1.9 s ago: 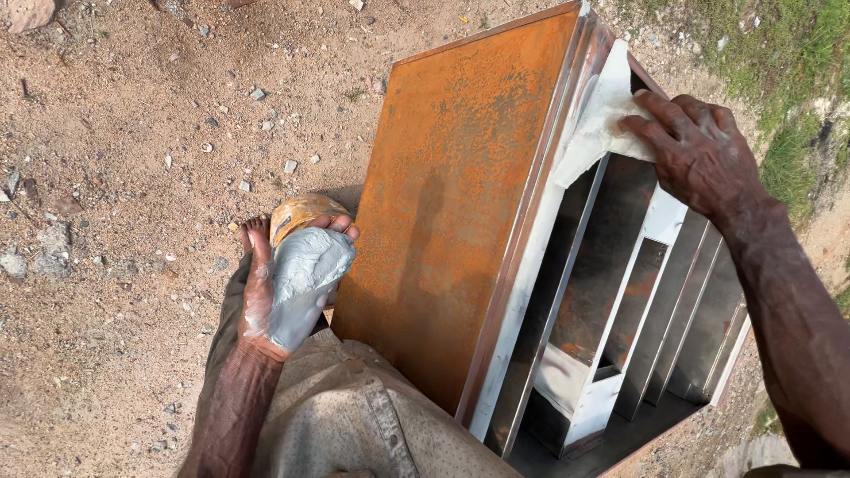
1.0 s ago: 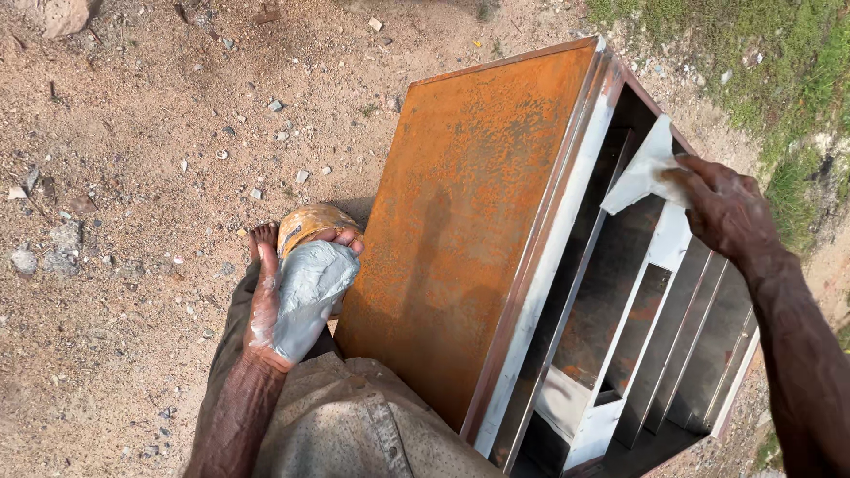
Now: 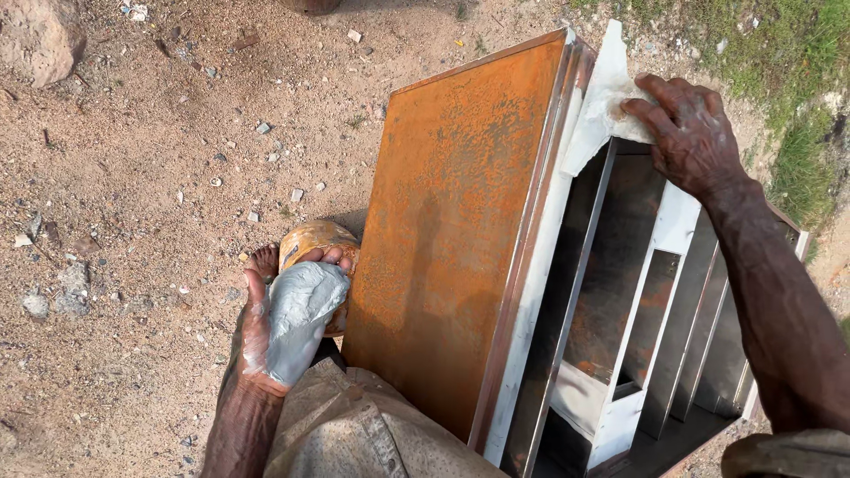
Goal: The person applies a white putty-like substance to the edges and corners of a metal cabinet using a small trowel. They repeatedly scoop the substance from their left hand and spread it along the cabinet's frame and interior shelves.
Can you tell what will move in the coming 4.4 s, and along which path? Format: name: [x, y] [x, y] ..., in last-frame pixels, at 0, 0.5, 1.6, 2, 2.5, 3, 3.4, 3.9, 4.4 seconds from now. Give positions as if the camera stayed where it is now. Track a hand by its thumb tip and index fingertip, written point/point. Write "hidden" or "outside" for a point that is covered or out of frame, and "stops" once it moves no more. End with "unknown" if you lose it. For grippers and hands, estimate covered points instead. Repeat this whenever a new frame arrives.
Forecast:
T-shaped putty scraper: [607, 105] [601, 101] [605, 99] [599, 98] [759, 122] [520, 352] [389, 312] [467, 320] [520, 320]
lump of grey-white putty: [304, 309] [296, 306] [289, 305] [289, 300] [325, 277] [415, 287] [300, 258] outside outside
left hand: [241, 272]/[319, 253] [232, 268]/[311, 249] [224, 269]/[305, 249] [224, 263]/[304, 245] [274, 238]/[345, 219] [360, 213]/[460, 223] [193, 160]/[360, 170] outside outside
right hand: [658, 142]/[632, 107] [656, 118]/[621, 96] [683, 106]/[630, 88] [667, 103]/[625, 90] [742, 186]/[754, 128] [480, 398]/[485, 332] [386, 370]/[408, 311] [423, 378]/[480, 335] [506, 366]/[536, 321]

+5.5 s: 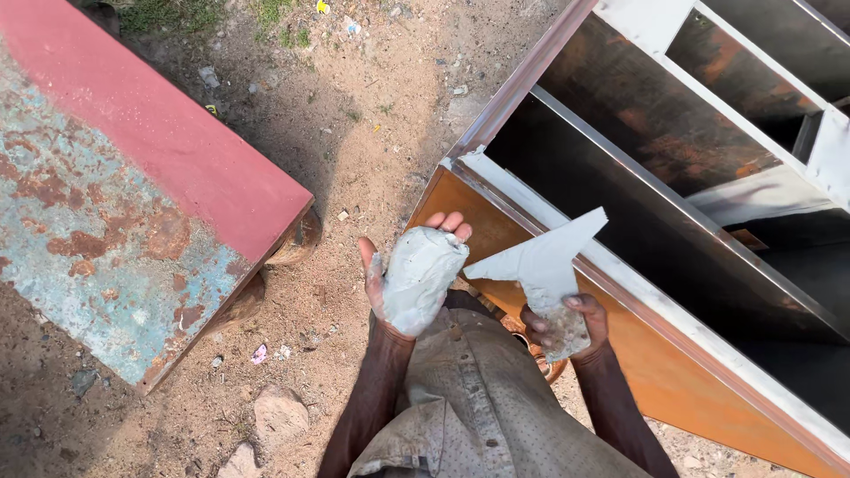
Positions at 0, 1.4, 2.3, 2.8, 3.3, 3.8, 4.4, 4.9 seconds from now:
T-shaped putty scraper: [546, 268] [563, 161] [496, 166] [530, 153] [536, 147] [522, 158] [493, 153] [494, 159]
lump of grey-white putty: [421, 275] [331, 185] [346, 198] [352, 191] [352, 185] [350, 183] [339, 185] [333, 182]
left hand: [357, 236]/[442, 214] [282, 151]/[341, 144] [311, 171]/[356, 165] [316, 165]/[361, 160] [316, 161]/[361, 154] [312, 161]/[356, 151] [303, 167]/[345, 153] [294, 164]/[340, 153]
right hand: [572, 298]/[522, 280] [581, 214]/[556, 173] [534, 204]/[502, 157] [561, 200]/[537, 150] [565, 184]/[538, 137] [559, 195]/[525, 148] [535, 181]/[502, 139] [530, 187]/[504, 148]

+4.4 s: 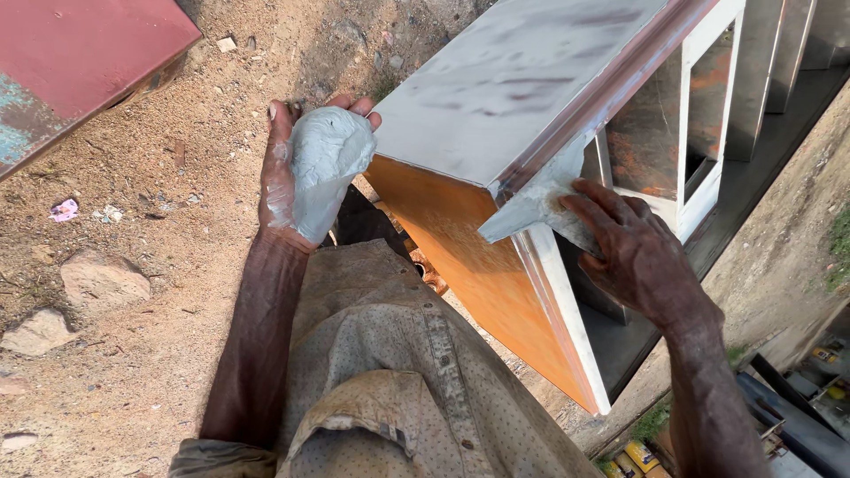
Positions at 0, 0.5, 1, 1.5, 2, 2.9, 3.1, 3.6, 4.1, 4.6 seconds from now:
T-shaped putty scraper: [547, 198] [539, 196] [616, 183] [571, 169] [578, 164] [575, 161] [573, 164] [646, 156] [601, 143] [606, 129]
lump of grey-white putty: [328, 162] [321, 156] [348, 151] [341, 149] [347, 145] [317, 134] [316, 135] [361, 127] [376, 151] [387, 104]
left hand: [267, 109]/[344, 99] [255, 106]/[335, 95] [287, 89]/[368, 87] [282, 92]/[361, 92] [289, 87]/[366, 85] [253, 77]/[336, 72] [254, 78]/[334, 76] [303, 51]/[390, 59] [318, 86]/[396, 74] [336, 20]/[413, 39]
right hand: [578, 262]/[570, 195] [566, 258]/[559, 194] [622, 253]/[633, 196] [583, 227]/[592, 183] [606, 227]/[602, 169] [617, 219]/[598, 157] [615, 222]/[596, 163] [650, 226]/[665, 170] [604, 193]/[614, 152] [627, 191]/[628, 140]

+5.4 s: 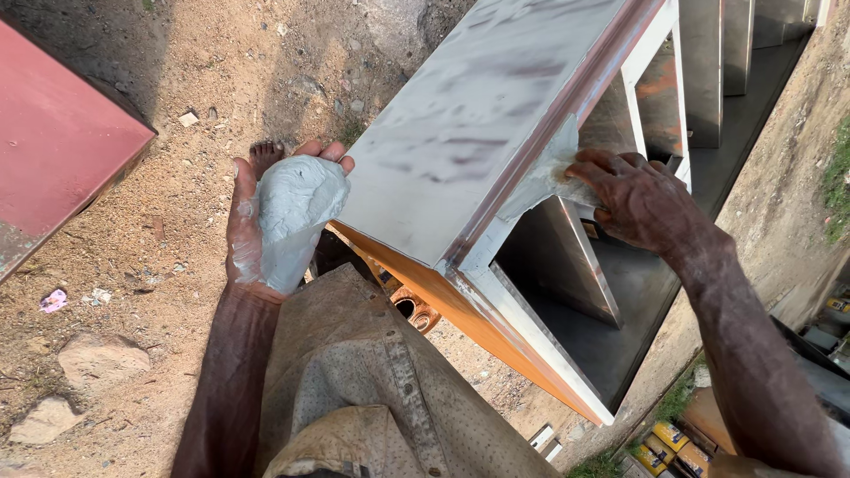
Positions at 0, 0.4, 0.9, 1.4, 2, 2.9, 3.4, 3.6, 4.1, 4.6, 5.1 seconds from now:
T-shaped putty scraper: [552, 174] [556, 186] [586, 147] [591, 141] [592, 127] [619, 159] [592, 115] [617, 117] [627, 105] [608, 88] [655, 134]
lump of grey-white putty: [299, 211] [313, 210] [345, 215] [356, 216] [349, 201] [349, 202] [360, 209] [366, 210] [368, 203] [354, 189] [364, 192]
left hand: [227, 164]/[314, 146] [246, 162]/[329, 145] [283, 166]/[361, 143] [304, 165]/[370, 151] [294, 144]/[367, 132] [290, 145]/[365, 134] [311, 162]/[367, 143] [315, 158]/[375, 146] [317, 150]/[381, 141] [299, 137]/[366, 127] [309, 140]/[380, 127]
right hand: [595, 218]/[572, 168] [591, 239]/[578, 191] [591, 199]/[602, 160] [606, 198]/[611, 152] [630, 178]/[619, 131] [633, 206]/[630, 162] [598, 163]/[604, 122] [620, 165]/[629, 125] [645, 156]/[639, 108] [649, 124]/[627, 79] [677, 175]/[671, 134]

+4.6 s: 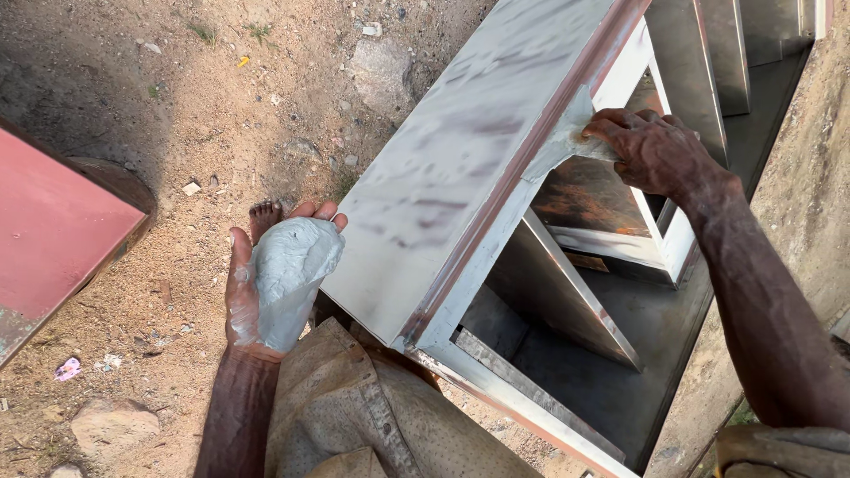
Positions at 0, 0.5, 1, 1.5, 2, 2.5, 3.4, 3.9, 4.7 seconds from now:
T-shaped putty scraper: [570, 137] [627, 177] [604, 377] [312, 288] [521, 129] [592, 65] [525, 229] [461, 210] [597, 24]
lump of grey-white putty: [294, 271] [297, 277] [413, 349] [131, 265] outside outside outside outside outside
left hand: [225, 231]/[308, 207] [227, 238]/[314, 209] [350, 270]/[479, 266] unknown
right hand: [617, 169]/[587, 128] [657, 217]/[644, 176] [620, 455]/[587, 364] [320, 369]/[335, 294] [457, 167]/[528, 149] [539, 71]/[593, 79] [454, 229]/[507, 196] [434, 176]/[430, 204] outside/[598, 16]

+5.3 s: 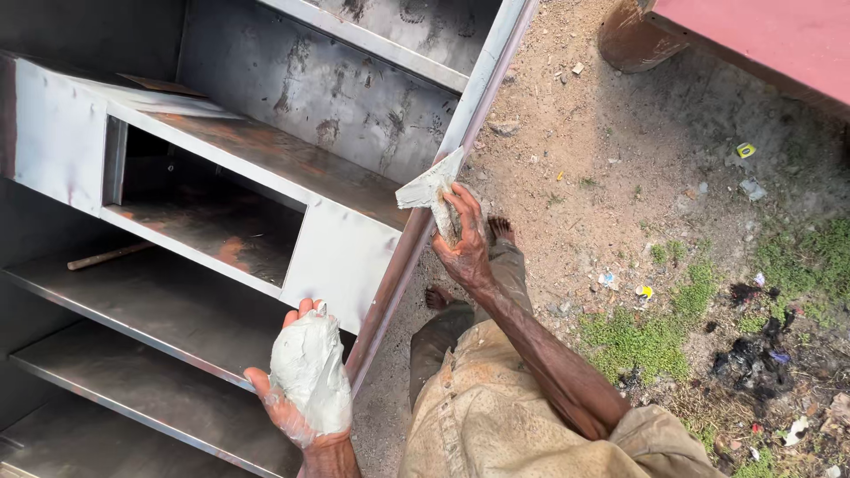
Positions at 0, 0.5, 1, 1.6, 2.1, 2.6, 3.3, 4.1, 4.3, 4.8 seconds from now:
T-shaped putty scraper: [437, 189] outside [620, 46] [529, 115] [495, 144] [391, 86] [385, 130] [389, 133] [370, 132] [410, 151]
lump of grey-white putty: [312, 369] [367, 274] [495, 157] [508, 214] [477, 292] [652, 250] [695, 207] [679, 202] [682, 201] [701, 198]
left hand: [244, 373]/[293, 315] [297, 272]/[334, 223] [417, 162]/[464, 86] [461, 247]/[448, 175] [460, 349]/[426, 293] [669, 305]/[608, 279] [737, 246]/[660, 243] [719, 237]/[648, 241] [720, 238]/[651, 243] [744, 231]/[672, 241]
right hand: [439, 234]/[448, 192] outside [683, 52]/[600, 68] [596, 125]/[536, 115] [528, 105]/[504, 156] [426, 35]/[395, 79] [347, 82]/[382, 126] [348, 86]/[386, 129] [327, 85]/[370, 131] [375, 128]/[401, 149]

